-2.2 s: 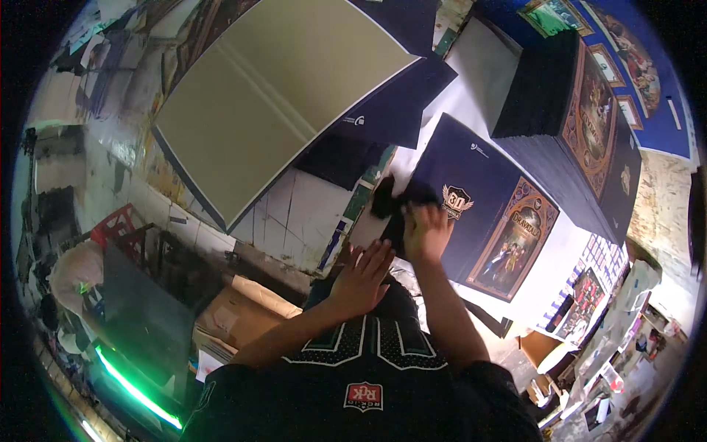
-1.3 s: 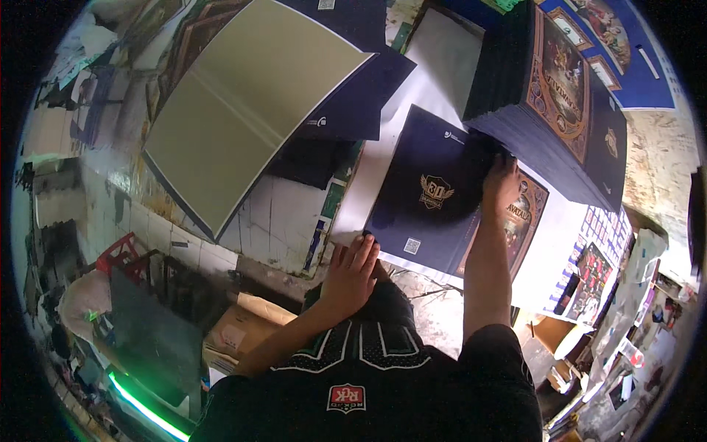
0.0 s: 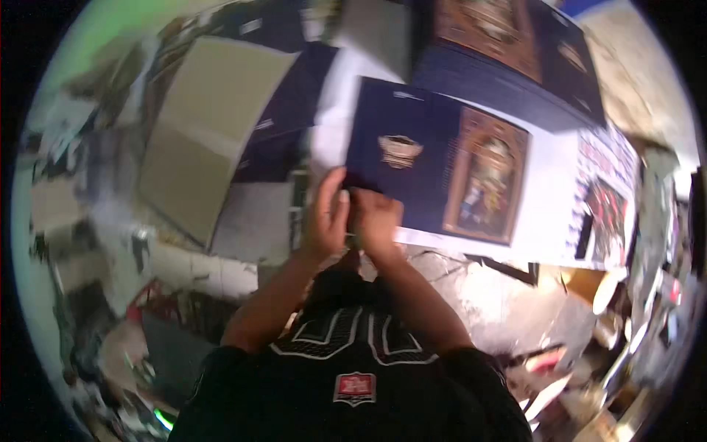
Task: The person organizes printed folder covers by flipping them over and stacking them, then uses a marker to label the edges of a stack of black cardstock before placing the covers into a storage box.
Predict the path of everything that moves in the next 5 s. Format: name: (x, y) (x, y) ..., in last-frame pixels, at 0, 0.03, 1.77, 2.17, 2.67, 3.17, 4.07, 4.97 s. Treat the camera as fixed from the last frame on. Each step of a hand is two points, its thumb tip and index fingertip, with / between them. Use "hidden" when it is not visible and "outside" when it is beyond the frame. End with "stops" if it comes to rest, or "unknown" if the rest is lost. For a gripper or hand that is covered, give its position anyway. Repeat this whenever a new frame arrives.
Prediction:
navy printed folder cover: (436, 164) (438, 165) (506, 176) (213, 95) (160, 76) (160, 76) hidden hidden
open folder cover with beige lining: (210, 133) (210, 133) (219, 125) (173, 210) (177, 273) (160, 249) (150, 138) (131, 166)
black wiping cloth: (358, 186) (355, 188) hidden (377, 341) (377, 341) (377, 341) hidden hidden
left hand: (342, 196)/(339, 169) (345, 196)/(341, 168) (188, 202)/(192, 196) (174, 281)/(173, 272) (181, 327)/(180, 322) (129, 302)/(129, 291) (140, 182)/(143, 169) (180, 302)/(186, 297)
right hand: (352, 216)/(356, 209) (348, 210)/(350, 205) (612, 222)/(617, 208) unknown

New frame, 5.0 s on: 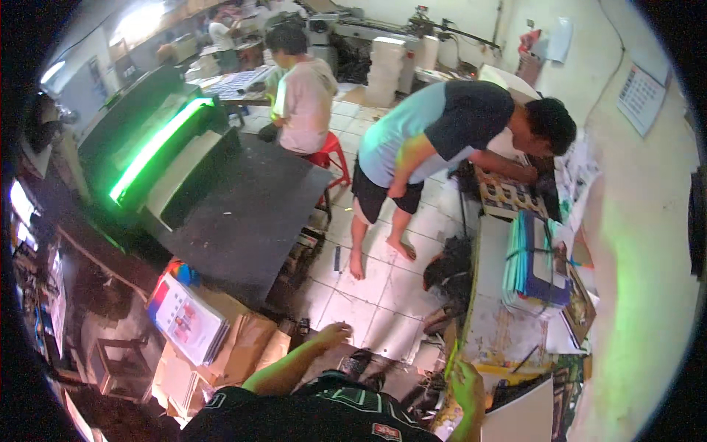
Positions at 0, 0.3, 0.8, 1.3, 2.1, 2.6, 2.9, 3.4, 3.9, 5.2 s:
left hand: (354, 329)/(353, 326) (323, 327)/(325, 329) (296, 271)/(300, 274) (220, 233)/(222, 236) (241, 221)/(243, 225) (274, 204)/(276, 208) (328, 178)/(324, 187) (370, 133)/(367, 140) (359, 85)/(356, 91) (280, 89)/(283, 91)
right hand: (455, 369)/(461, 357) (444, 364)/(449, 352) (344, 277)/(345, 264) (310, 180)/(313, 173) (340, 194)/(346, 195) (383, 199)/(381, 196) (414, 203)/(417, 206) (419, 110)/(421, 113) (400, 96)/(402, 99) (267, 59)/(267, 60)

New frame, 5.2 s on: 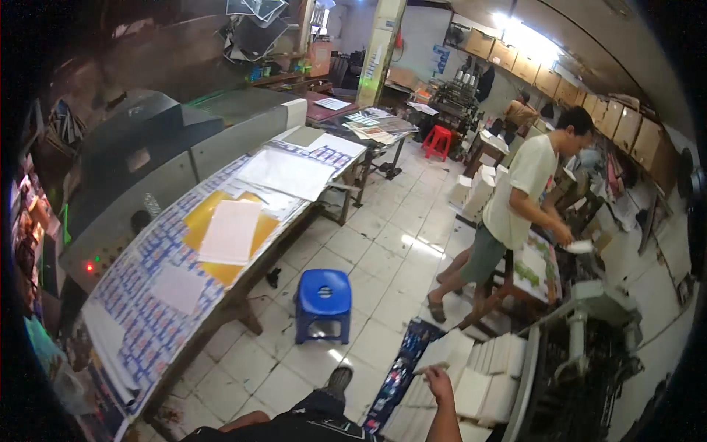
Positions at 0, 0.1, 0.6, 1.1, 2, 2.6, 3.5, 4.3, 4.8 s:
whiteboard marker: hidden hidden hidden hidden hidden hidden hidden (453, 121) (468, 155)
left hand: (271, 410)/(265, 414) (289, 392)/(282, 397) (347, 234)/(341, 232) (396, 189)/(389, 195) (434, 132)/(431, 134) (431, 110)/(429, 111) (424, 110)/(423, 110) (451, 118)/(452, 120) (465, 153)/(467, 156)
right hand: (427, 369)/(428, 366) (440, 312)/(441, 308) (437, 292)/(434, 290) (431, 157)/(430, 159) (463, 178)/(463, 181) (463, 163)/(464, 167) (445, 145)/(446, 149) (429, 142)/(428, 144) (453, 141)/(453, 146)

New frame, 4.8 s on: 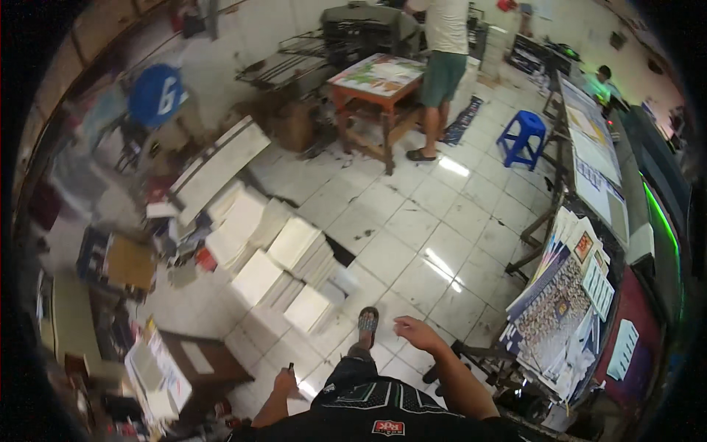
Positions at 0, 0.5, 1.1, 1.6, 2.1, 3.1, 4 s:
whiteboard marker: (291, 369) (390, 202) (447, 135) (472, 105) (483, 87) (494, 68) (542, 73)
left hand: (296, 375)/(291, 370) (388, 199)/(383, 203) (421, 179)/(416, 184) (479, 103)/(475, 108) (468, 90)/(464, 92) (494, 67)/(490, 68) (543, 73)/(541, 74)
right hand: (398, 329)/(398, 319) (470, 344)/(473, 344) (527, 157)/(530, 160) (530, 163)/(530, 164) (527, 94)/(528, 97) (536, 84)/(537, 87) (572, 83)/(573, 86)

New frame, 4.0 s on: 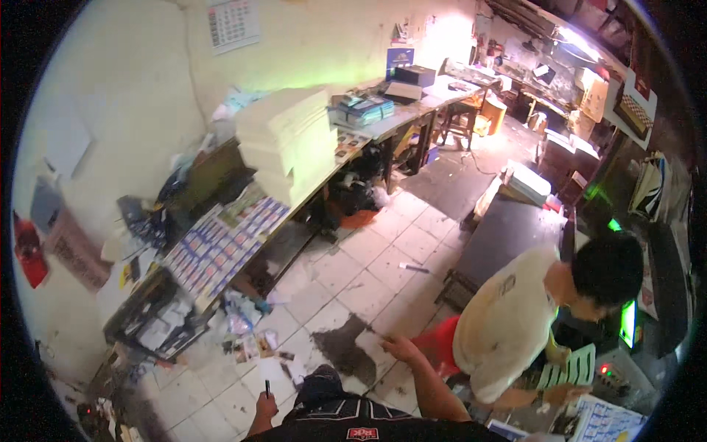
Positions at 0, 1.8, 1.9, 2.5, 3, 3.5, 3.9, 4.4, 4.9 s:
open folder cover with beige lining: (403, 91) (412, 88) (401, 97) (415, 88) (437, 97) stops
whiteboard marker: (267, 390) (475, 103) (473, 98) (462, 99) (462, 92) (457, 93) (448, 84) (439, 84) (433, 82)
black marker cap: hidden hidden (478, 95) hidden hidden (455, 94) (449, 87) (443, 87) (443, 91)
left hand: (272, 391)/(271, 393) (418, 103)/(413, 102) (400, 101)/(392, 101) (427, 88)/(421, 92) (443, 101)/(439, 104) (456, 96)/(452, 96) (450, 90)/(449, 93) (445, 87)/(445, 91) (443, 90)/(444, 92)
right hand: (381, 342)/(382, 333) (478, 102)/(475, 103) (474, 96)/(472, 97) (461, 98)/(460, 101) (461, 91)/(459, 94) (459, 92)/(455, 93) (447, 78)/(447, 84) (438, 82)/(438, 84) (433, 83)/(432, 84)

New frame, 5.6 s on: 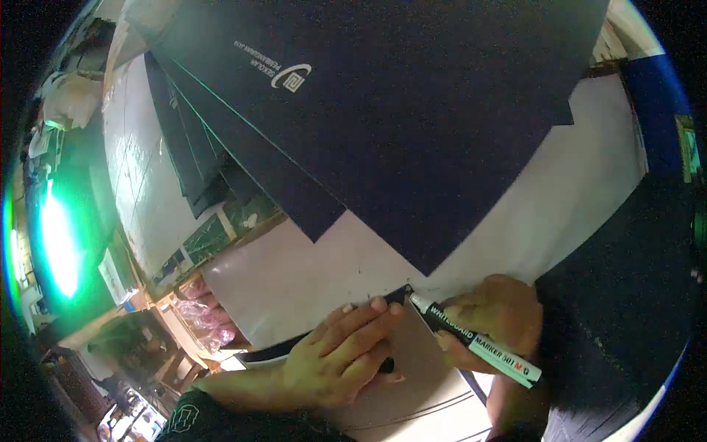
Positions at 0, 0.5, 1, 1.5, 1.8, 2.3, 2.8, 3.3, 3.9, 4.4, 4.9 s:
whiteboard marker: (473, 338) (471, 336) (472, 334) (470, 337) (469, 339) (467, 337) (467, 344) (467, 337) (463, 334) stops
right hand: (442, 321)/(455, 315) (439, 334)/(444, 318) (435, 330)/(443, 316) (425, 333)/(436, 317) (432, 333)/(440, 317) (424, 332)/(431, 313) (440, 333)/(444, 319) (434, 337)/(439, 321) (430, 334)/(435, 317) (422, 326)/(432, 311) (429, 333)/(435, 313)

